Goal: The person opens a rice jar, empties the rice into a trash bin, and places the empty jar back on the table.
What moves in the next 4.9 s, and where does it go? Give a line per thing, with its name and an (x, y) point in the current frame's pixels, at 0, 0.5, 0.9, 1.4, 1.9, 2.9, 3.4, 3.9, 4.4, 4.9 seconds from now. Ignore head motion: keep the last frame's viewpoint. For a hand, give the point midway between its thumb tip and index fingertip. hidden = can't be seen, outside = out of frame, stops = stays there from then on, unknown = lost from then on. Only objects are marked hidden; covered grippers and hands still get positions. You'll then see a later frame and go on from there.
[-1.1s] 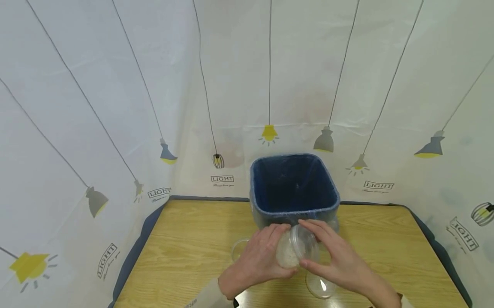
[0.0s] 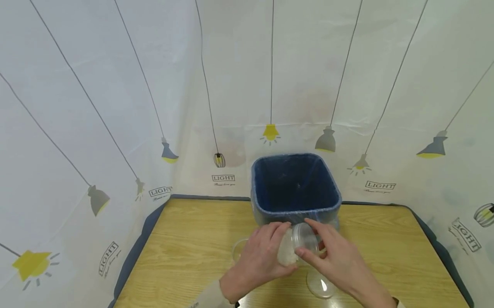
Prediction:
right hand: (298, 230) (299, 238) (299, 243) (306, 225) (296, 230) (299, 232) (301, 230) (300, 235) (295, 236) (298, 244)

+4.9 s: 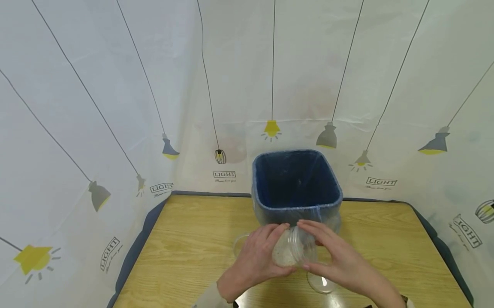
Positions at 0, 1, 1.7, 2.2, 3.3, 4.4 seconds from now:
clear plastic rice jar: (286, 248) (287, 247) (285, 245) (286, 242) (269, 236) (266, 235)
clear plastic screw lid: (304, 246) (306, 243) (308, 242) (333, 237) (350, 261) (351, 264)
left hand: (290, 242) (290, 240) (289, 239) (284, 237) (270, 233) (267, 231)
right hand: (298, 240) (298, 228) (298, 234) (328, 229) (340, 253) (340, 256)

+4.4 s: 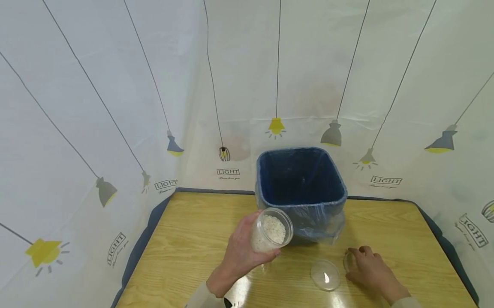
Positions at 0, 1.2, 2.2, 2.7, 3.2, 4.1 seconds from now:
clear plastic rice jar: (269, 232) (252, 214) (253, 184) (256, 180) (256, 178) (258, 176)
left hand: (271, 228) (253, 211) (253, 184) (256, 180) (258, 177) (261, 175)
right hand: (343, 255) (342, 185) (336, 188) (336, 187) (336, 191) (337, 191)

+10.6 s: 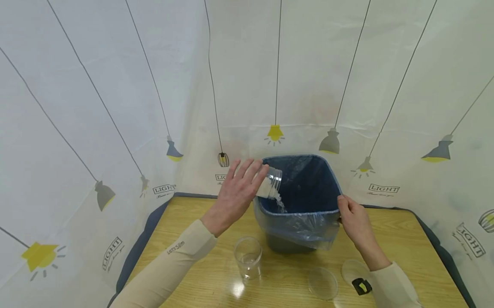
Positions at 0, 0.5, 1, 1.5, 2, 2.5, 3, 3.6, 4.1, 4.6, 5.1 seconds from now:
clear plastic rice jar: (265, 181) (265, 180) (265, 180) (266, 180) (266, 180) (267, 180) (267, 181) (268, 182) (270, 182) (273, 183) (276, 184)

